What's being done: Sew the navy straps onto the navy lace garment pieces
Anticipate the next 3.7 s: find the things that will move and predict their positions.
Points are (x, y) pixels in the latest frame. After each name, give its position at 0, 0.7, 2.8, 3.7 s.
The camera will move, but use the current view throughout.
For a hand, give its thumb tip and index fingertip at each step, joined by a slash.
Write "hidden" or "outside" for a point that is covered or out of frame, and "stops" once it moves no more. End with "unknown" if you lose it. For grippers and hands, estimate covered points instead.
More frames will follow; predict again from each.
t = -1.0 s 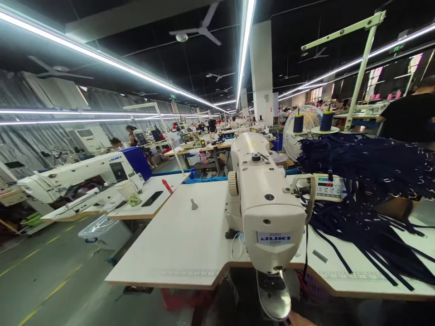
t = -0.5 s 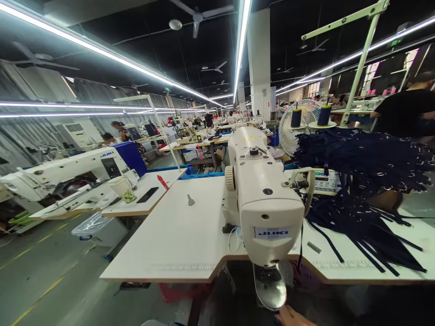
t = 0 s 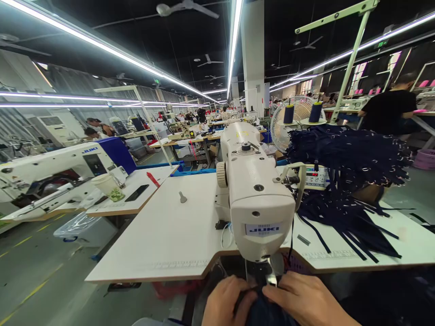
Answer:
navy lace garment piece with straps: (262, 308) (272, 294) (275, 287) (262, 286)
left hand: (249, 286)/(249, 285) (263, 288)/(265, 278) (257, 277)/(262, 269) (264, 286)/(266, 275)
right hand: (274, 292)/(262, 289) (269, 256)/(270, 259) (268, 253)/(269, 259) (270, 257)/(272, 257)

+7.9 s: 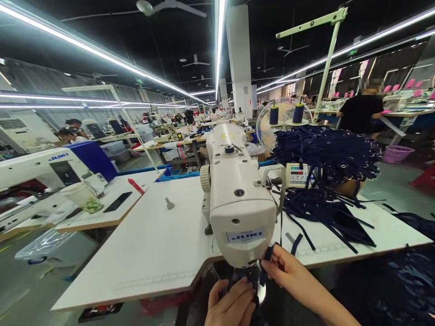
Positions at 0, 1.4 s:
navy lace garment piece with straps: (250, 290) (263, 309)
right hand: (261, 261)/(263, 265) (256, 271)/(259, 273)

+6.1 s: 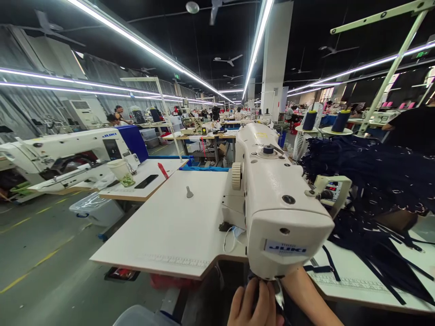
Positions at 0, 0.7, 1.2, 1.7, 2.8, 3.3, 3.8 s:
navy lace garment piece with straps: (275, 306) (265, 302) (270, 310) outside hidden hidden hidden
left hand: (276, 312)/(272, 286) (157, 285)/(147, 281) (114, 263)/(140, 254) (230, 312)/outside (254, 302)/(250, 286) outside (219, 286)/(218, 271)
right hand: (265, 256)/(265, 255) (269, 261)/(263, 259) (296, 265)/(287, 271) outside outside outside (332, 322)/(312, 311)

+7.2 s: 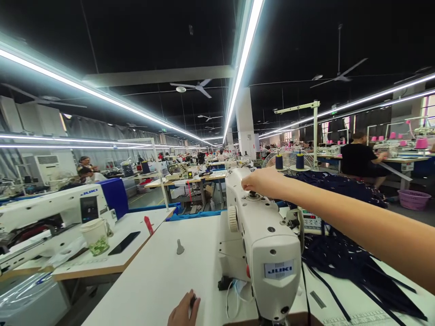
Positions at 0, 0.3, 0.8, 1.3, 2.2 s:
right hand: (253, 184)/(252, 189) (261, 185)/(262, 191) (253, 188)/(255, 194) (256, 189)/(259, 196) (259, 192)/(263, 197)

